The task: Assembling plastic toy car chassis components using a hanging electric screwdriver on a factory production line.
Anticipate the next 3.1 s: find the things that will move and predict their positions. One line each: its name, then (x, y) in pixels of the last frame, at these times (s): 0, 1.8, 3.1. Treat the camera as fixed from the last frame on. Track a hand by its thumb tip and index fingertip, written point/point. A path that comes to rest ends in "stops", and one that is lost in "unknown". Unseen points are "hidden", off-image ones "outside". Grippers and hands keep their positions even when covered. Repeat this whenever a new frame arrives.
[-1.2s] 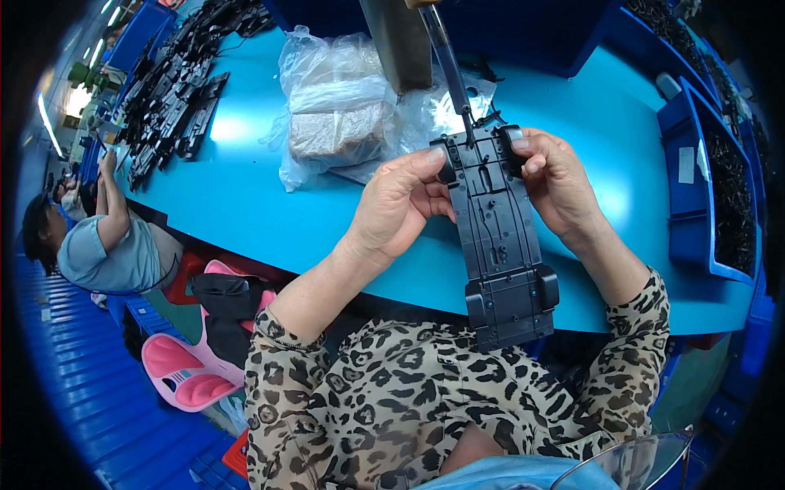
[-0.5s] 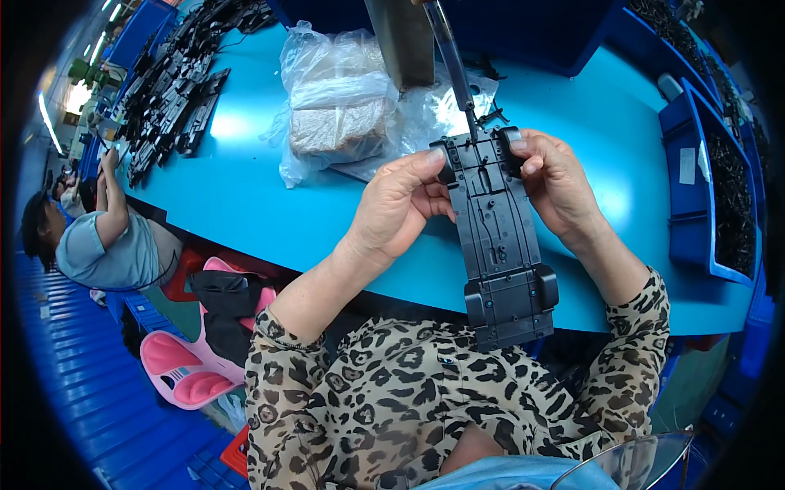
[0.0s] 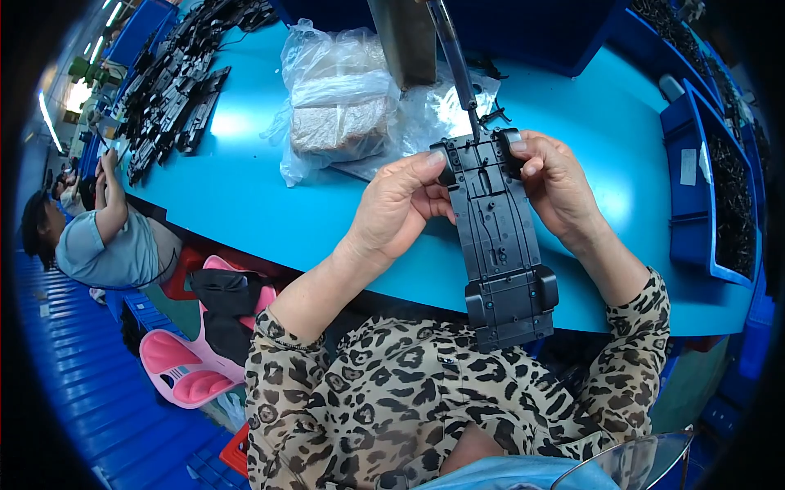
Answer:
black plastic toy car chassis: (497, 236) (499, 233) (424, 251)
left hand: (435, 153)/(456, 167) (436, 161)/(459, 170) (364, 181)/(380, 189)
right hand: (516, 141)/(521, 154) (516, 144)/(526, 157) (509, 155)/(491, 165)

